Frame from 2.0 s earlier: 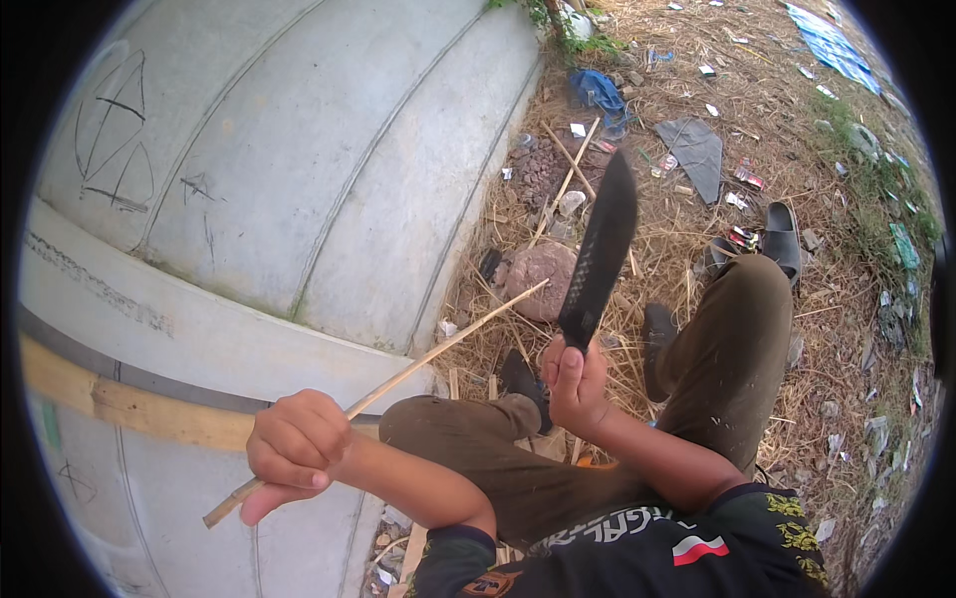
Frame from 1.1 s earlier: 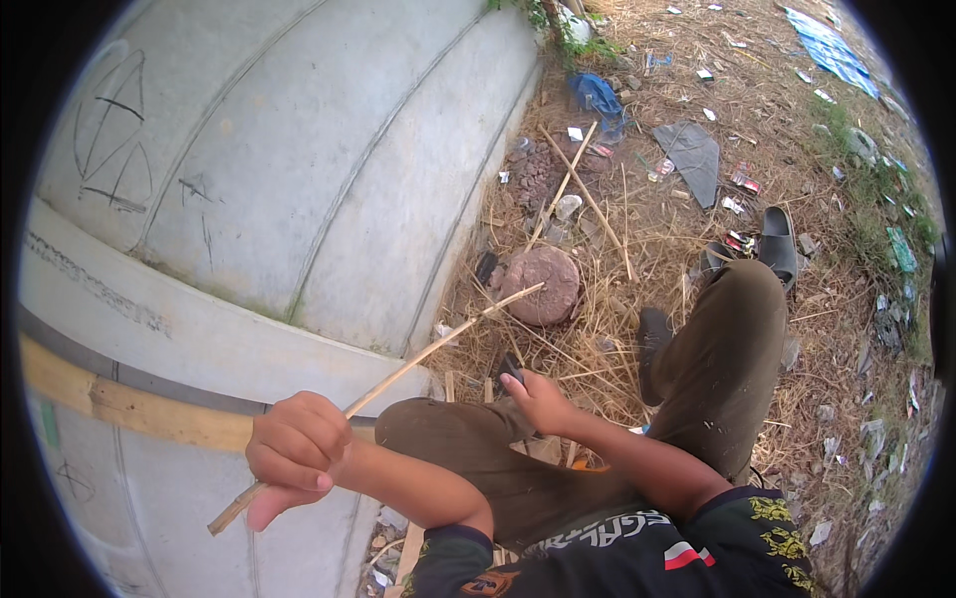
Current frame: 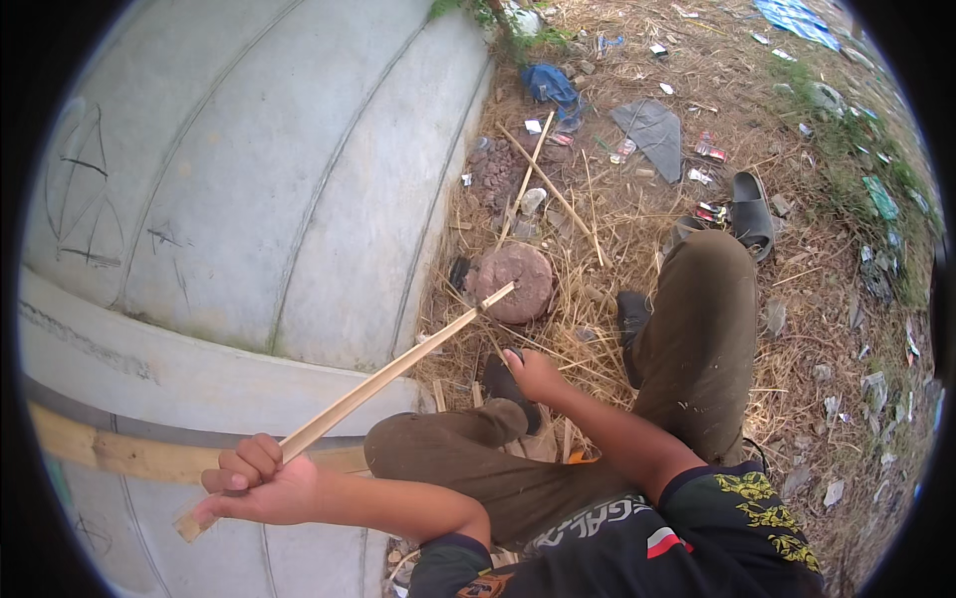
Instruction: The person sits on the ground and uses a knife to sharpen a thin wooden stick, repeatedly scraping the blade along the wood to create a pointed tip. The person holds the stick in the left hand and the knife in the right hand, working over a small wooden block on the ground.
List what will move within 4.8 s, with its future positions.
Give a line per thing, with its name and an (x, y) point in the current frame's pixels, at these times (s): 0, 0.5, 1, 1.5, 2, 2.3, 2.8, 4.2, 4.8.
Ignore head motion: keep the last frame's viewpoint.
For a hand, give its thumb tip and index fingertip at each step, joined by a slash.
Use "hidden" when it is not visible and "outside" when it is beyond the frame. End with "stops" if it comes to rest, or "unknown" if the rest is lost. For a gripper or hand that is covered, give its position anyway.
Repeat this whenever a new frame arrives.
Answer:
thin bamboo stick: (366, 389) (412, 373) (553, 191) (507, 286) (257, 424) (288, 360) (306, 324) (300, 315) (311, 325)
large black knife: hidden (592, 258) (644, 96) (598, 188) (591, 198) (579, 209) (394, 243) (427, 276) (450, 270)
left hand: (198, 521)/(239, 489) (210, 502)/(237, 490) (391, 297)/(391, 302) (505, 66)/(532, 98) unknown
right hand: (511, 354)/(522, 366) (557, 264)/(558, 269) (611, 125)/(600, 126) (549, 209)/(548, 222) (582, 196)/(586, 205) (563, 218)/(568, 227) (467, 296)/(491, 335) (455, 286)/(496, 339) (473, 249)/(514, 317)

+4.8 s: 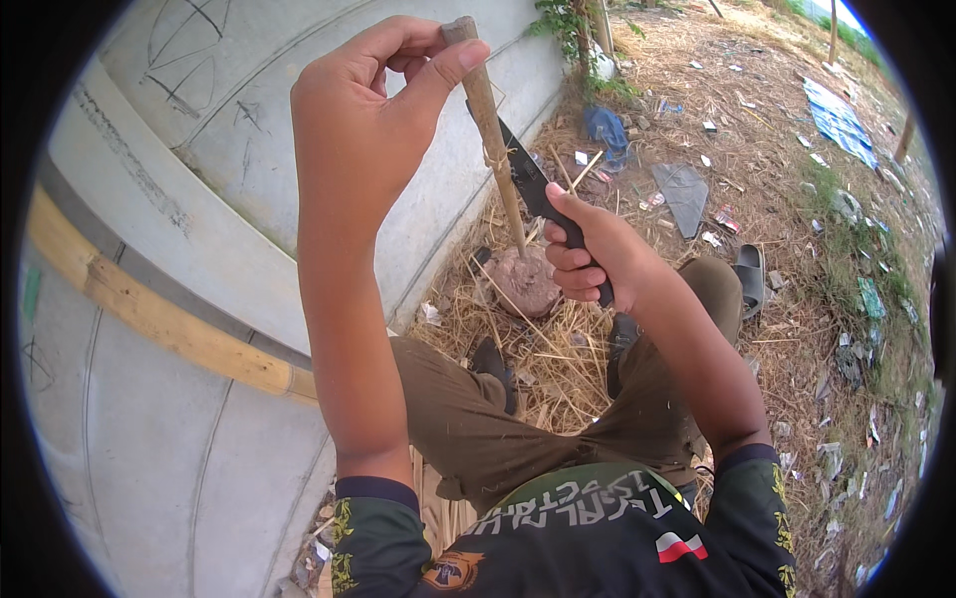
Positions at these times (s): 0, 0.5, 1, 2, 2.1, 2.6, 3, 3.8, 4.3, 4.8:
thin bamboo stick: (494, 149) (486, 148) (476, 142) (424, 181) (412, 186) (368, 243) (390, 184) (433, 248) (430, 265) (440, 278)
large black knife: (538, 194) (531, 197) (509, 215) (481, 237) (476, 238) (470, 248) (488, 221) (465, 264) (480, 264) (469, 265)
left hand: (487, 56)/(461, 50) (453, 49)/(437, 44) (438, 57)/(422, 61) (272, 137)/(311, 110) (226, 143)/(282, 98) (137, 198)/(127, 186) (215, 300)/(169, 300) (221, 297)/(281, 280) (225, 339)/(284, 319) (248, 385)/(306, 351)
right hand: (558, 187)/(571, 240) (544, 194)/(552, 238) (523, 232)/(527, 273) (499, 259)/(513, 299) (493, 262)/(507, 300) (482, 266)/(497, 301) (504, 246)/(516, 285) (482, 290)/(506, 318) (494, 283)/(508, 323) (491, 292)/(507, 326)

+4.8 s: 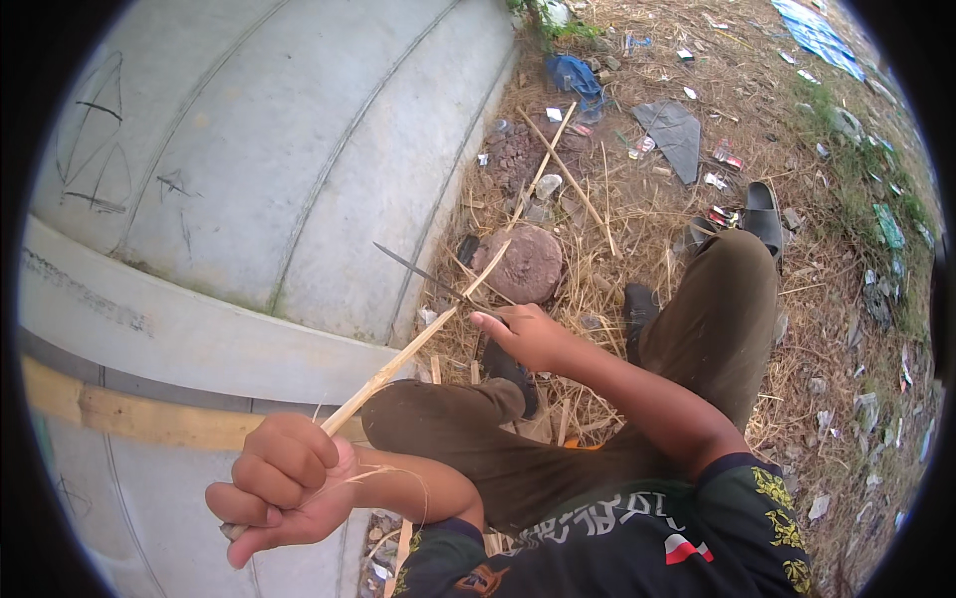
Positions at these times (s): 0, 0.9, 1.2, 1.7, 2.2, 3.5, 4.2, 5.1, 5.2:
thin bamboo stick: (391, 368) (401, 382) (388, 390) (378, 396) (375, 409) (393, 381) (329, 280) (363, 169) (366, 159)
large black knife: (445, 289) (435, 327) (453, 331) (437, 328) (414, 342) (473, 300) (476, 276) (494, 281) (494, 271)
left hand: (232, 562)/(269, 509) outside/(249, 558) (216, 586)/(247, 547) (211, 578)/(245, 540) (221, 583)/(254, 542) (207, 571)/(236, 543) (94, 315)/(121, 322) (180, 39)/(197, 47) (192, 26)/(210, 34)
right hand: (476, 317)/(505, 344) (464, 347)/(497, 367) (470, 324)/(501, 365) (464, 355)/(494, 371) (446, 366)/(474, 382) (490, 314)/(518, 347) (493, 287)/(511, 318) (506, 281)/(518, 308) (510, 270)/(514, 304)

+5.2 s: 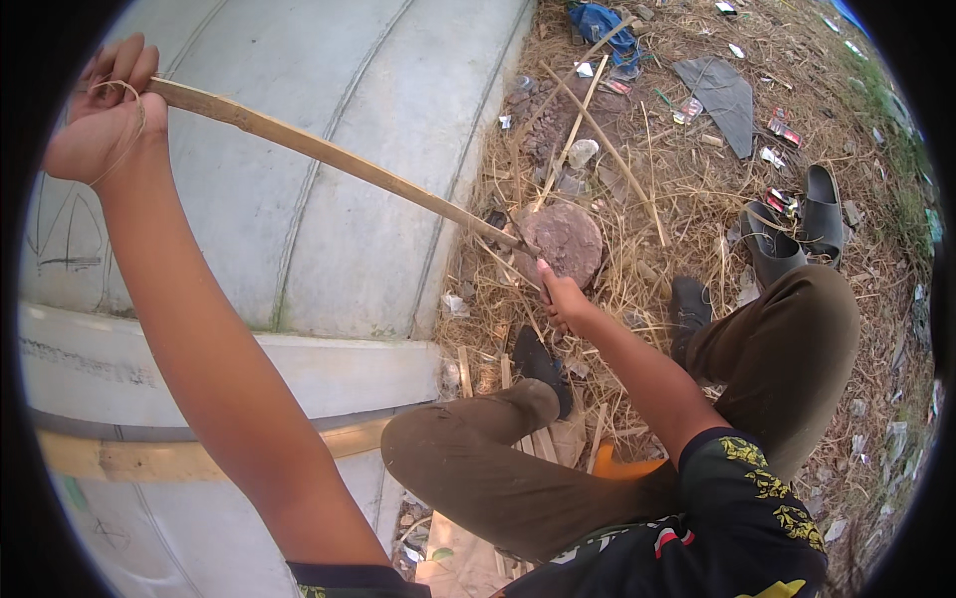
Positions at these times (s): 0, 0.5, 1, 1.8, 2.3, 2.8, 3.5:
thin bamboo stick: (344, 161) (338, 185) (336, 180) hidden hidden (343, 398) (450, 429)
large black knife: (526, 257) (524, 257) (518, 257) (645, 234) (645, 234) (645, 234) hidden
blue utility cutter: hidden hidden hidden (687, 416) (676, 405) (663, 391) (634, 261)
right hand: (544, 262)/(549, 301) (520, 267)/(543, 291) (527, 257)/(528, 296) (691, 269)/(690, 280) (696, 412)/(693, 402) (636, 372)/(644, 372) (584, 121)/(599, 146)

